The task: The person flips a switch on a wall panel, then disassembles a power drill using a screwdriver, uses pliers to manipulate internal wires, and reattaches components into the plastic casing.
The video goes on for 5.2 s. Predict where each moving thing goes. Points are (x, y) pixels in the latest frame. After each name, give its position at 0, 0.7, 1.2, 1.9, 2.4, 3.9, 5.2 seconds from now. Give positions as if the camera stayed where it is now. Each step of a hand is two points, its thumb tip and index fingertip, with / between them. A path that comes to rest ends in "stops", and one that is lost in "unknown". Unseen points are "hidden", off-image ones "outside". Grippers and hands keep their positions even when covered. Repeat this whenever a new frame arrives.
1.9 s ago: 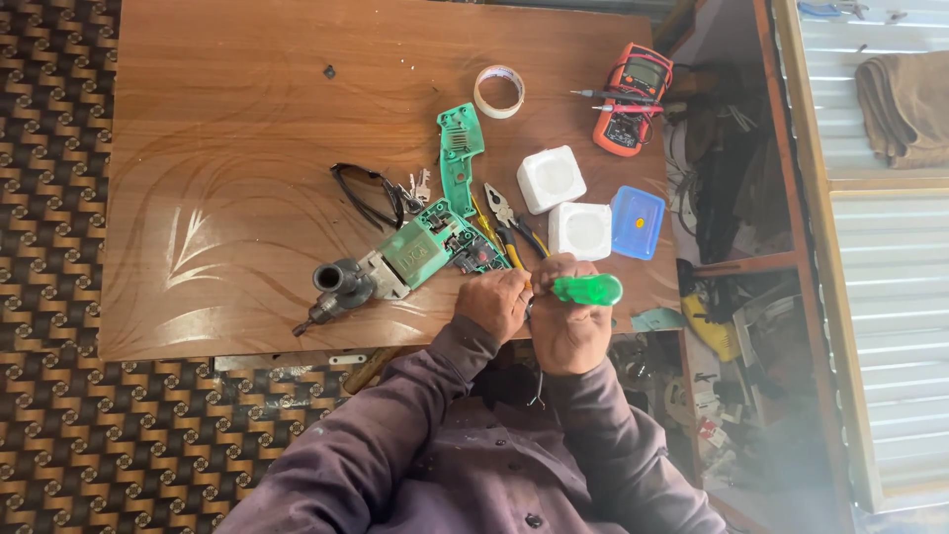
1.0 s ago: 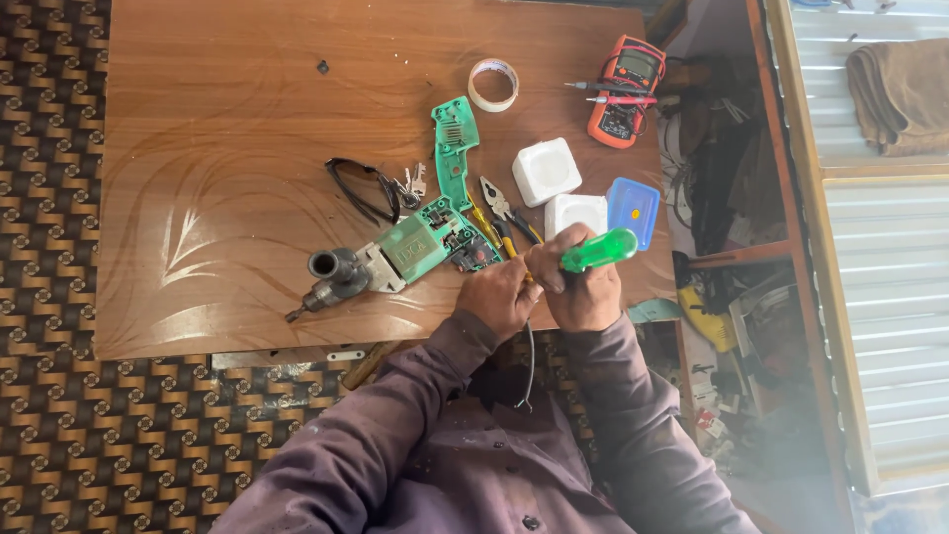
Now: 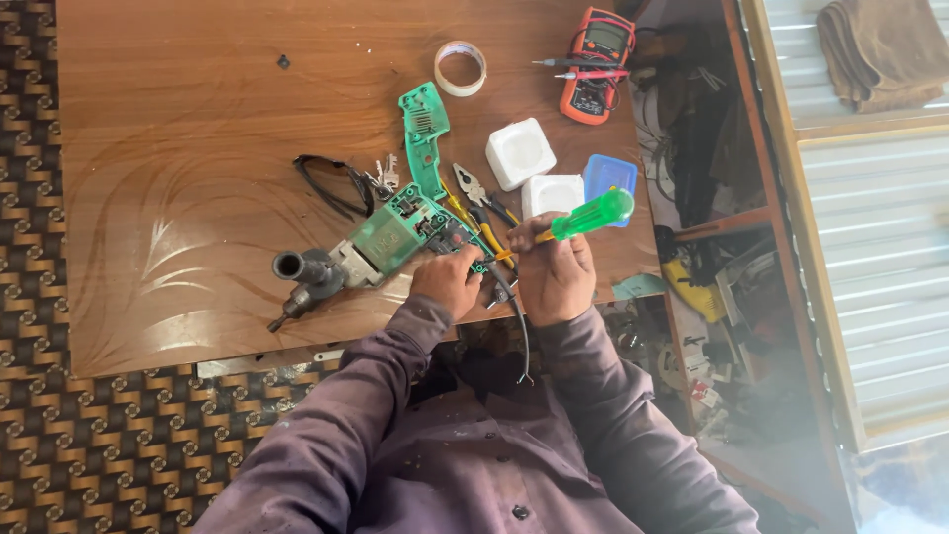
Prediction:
green power drill: (377, 246) (377, 245) (368, 240) (408, 234) (370, 232) (373, 228) (360, 217)
green-handled screwdriver with yellow shaft: (564, 228) (586, 240) (620, 268) (552, 253) (535, 246) (539, 256) (539, 256)
short grey power cord: (522, 326) (522, 326) (522, 326) (522, 326) (522, 326) (498, 274) hidden
left hand: (482, 275)/(479, 256) (492, 265)/(477, 262) (424, 175)/(430, 180) (427, 174)/(423, 156) (442, 253)/(461, 208) (448, 254)/(460, 230) (441, 207)/(438, 205)
right hand: (563, 234)/(542, 230) (581, 251)/(552, 252) (619, 280)/(591, 283) (565, 274)/(569, 263) (544, 267)/(555, 253) (499, 282)/(503, 263) (463, 232)/(468, 205)

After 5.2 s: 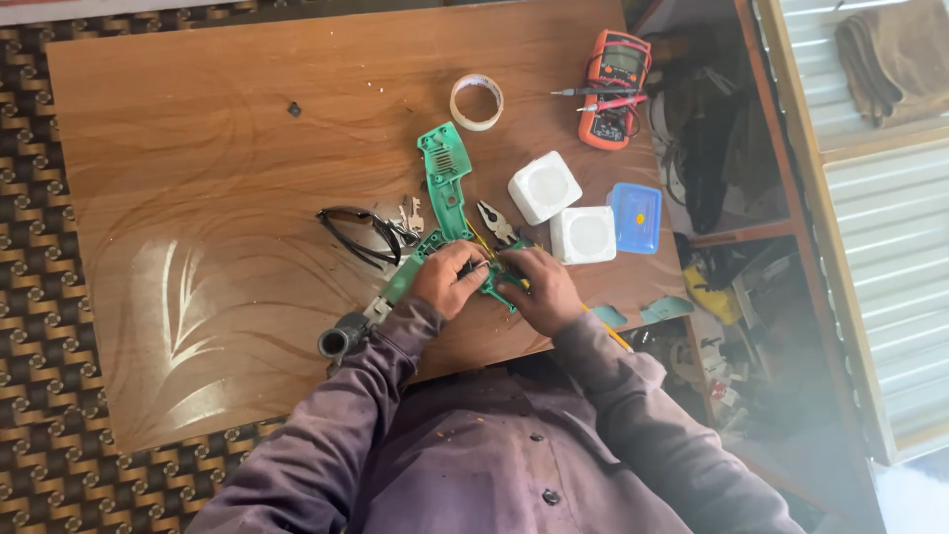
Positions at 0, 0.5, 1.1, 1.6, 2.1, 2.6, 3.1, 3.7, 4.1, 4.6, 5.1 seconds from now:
green power drill: (402, 280) (405, 279) (407, 283) (408, 284) (405, 284) (409, 283) (404, 286) (414, 285) (413, 286) (416, 286) (427, 279)
left hand: (483, 266)/(479, 261) (479, 253)/(486, 244) (483, 279)/(484, 275) (488, 263)/(487, 256) (494, 271)/(492, 257) (495, 266)/(490, 256) (492, 272)/(495, 261) (487, 286)/(493, 274) (478, 287)/(482, 281) (483, 289)/(484, 278) (495, 286)/(512, 273)
right hand: (505, 288)/(509, 260) (509, 268)/(499, 274) (503, 268)/(496, 264) (494, 277)/(499, 262) (501, 266)/(504, 257) (505, 269)/(506, 258) (555, 258)/(544, 242) (532, 292)/(528, 282) (501, 306)/(504, 297) (499, 305)/(508, 290) (505, 295)/(514, 285)

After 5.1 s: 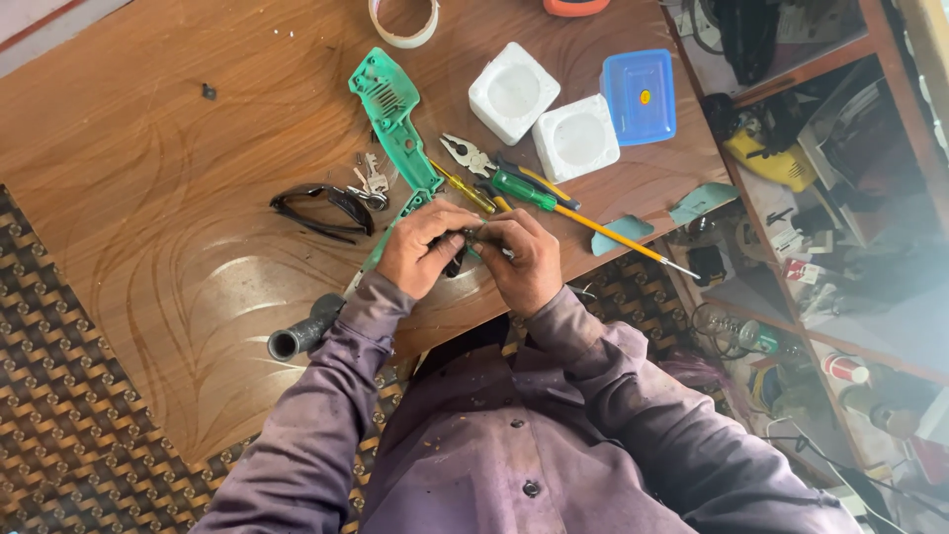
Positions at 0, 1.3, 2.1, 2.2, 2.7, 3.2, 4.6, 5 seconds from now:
left hand: (461, 240)/(474, 222) (478, 243)/(467, 237) (463, 250)/(460, 229) (466, 252)/(457, 226) (462, 247)/(445, 223) (453, 251)/(446, 220) (474, 232)/(471, 219) (479, 238)/(468, 227)
right hand: (477, 246)/(482, 234) (481, 237)/(485, 225) (473, 239)/(485, 228) (470, 238)/(481, 226) (466, 251)/(477, 233) (461, 232)/(475, 223) (488, 262)/(475, 249) (480, 244)/(481, 225)

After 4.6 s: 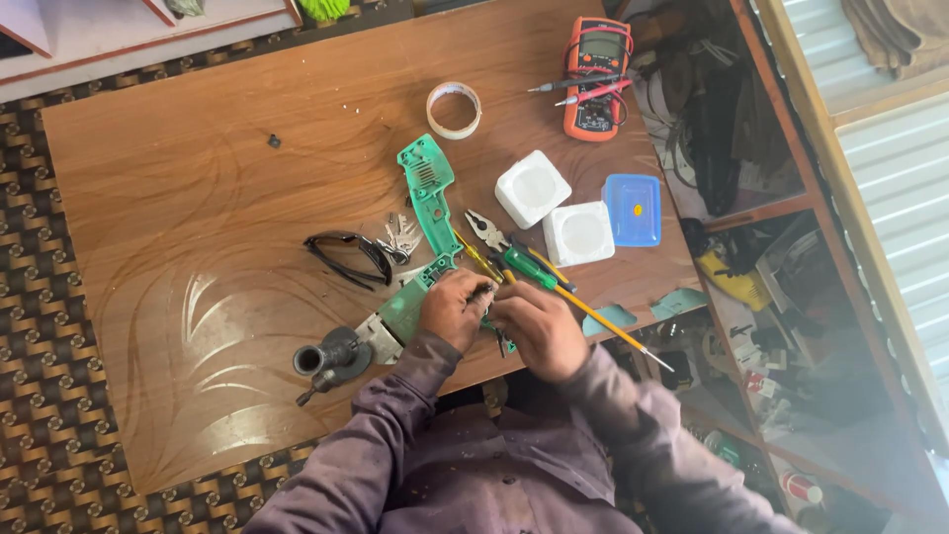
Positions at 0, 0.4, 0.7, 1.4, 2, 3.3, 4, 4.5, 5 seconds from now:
green power drill: (402, 313) (401, 311) (401, 306) (377, 323) (377, 323) (403, 309) stops
short grey power cord: hidden hidden hidden hidden hidden (542, 354) (537, 293) (541, 286) (547, 286)
left hand: (488, 297)/(488, 285) (492, 302)/(484, 291) (480, 287)/(481, 281) (439, 262)/(446, 266) (462, 246)/(457, 250) (491, 294)/(495, 283) (492, 311)/(499, 287) (484, 314)/(492, 290) (477, 306)/(494, 286)
right hand: (503, 321)/(496, 308) (494, 307)/(498, 290) (502, 298)/(507, 291) (517, 293)/(515, 284) (522, 289)/(523, 282) (537, 284)/(534, 267) (531, 303)/(536, 283) (530, 295)/(538, 280) (538, 296)/(539, 275)

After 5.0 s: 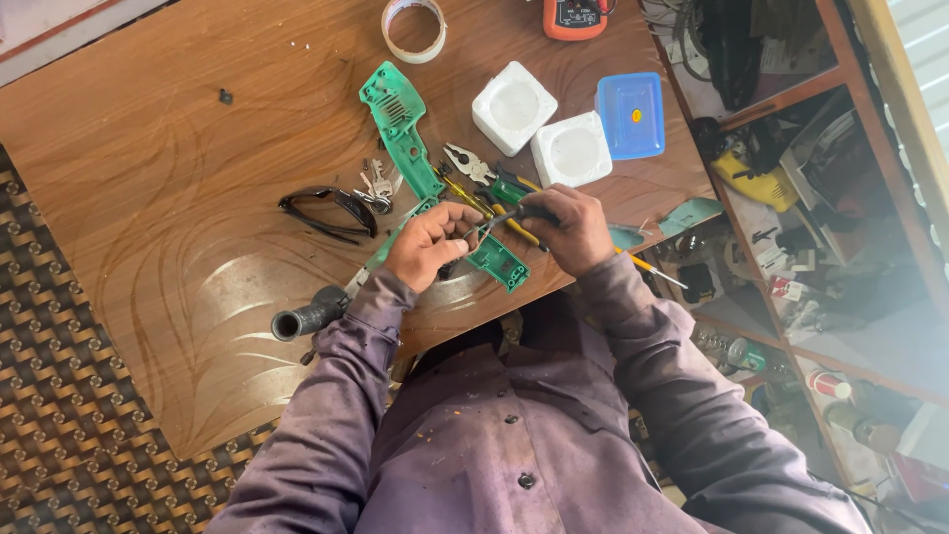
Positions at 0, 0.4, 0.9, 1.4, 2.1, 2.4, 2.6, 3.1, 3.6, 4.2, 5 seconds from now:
green power drill: (381, 255) (369, 266) (389, 262) (391, 265) (388, 278) (400, 280) (403, 275) (406, 272) stops
short grey power cord: (534, 214) (574, 212) (607, 249) (603, 265) (597, 265) (587, 257) (621, 219) (626, 232) (613, 255) (637, 206) (633, 213)
left hand: (462, 246)/(478, 222) (443, 231)/(464, 205) (486, 275)/(491, 233) (476, 273)/(495, 225) (489, 306)/(452, 257) (494, 301)/(458, 267) (487, 281)/(451, 272) (464, 276)/(453, 270) (473, 281)/(451, 281) (529, 275)/(543, 271) (541, 254)/(550, 265)
right hand: (526, 226)/(524, 203) (559, 223)/(558, 200) (592, 258)/(596, 237) (593, 273)/(598, 256) (595, 279)/(596, 259) (603, 252)/(588, 237) (601, 236)/(580, 223) (675, 232)/(649, 196) (647, 273)/(640, 256) (554, 248)/(543, 237) (550, 249)/(542, 240)

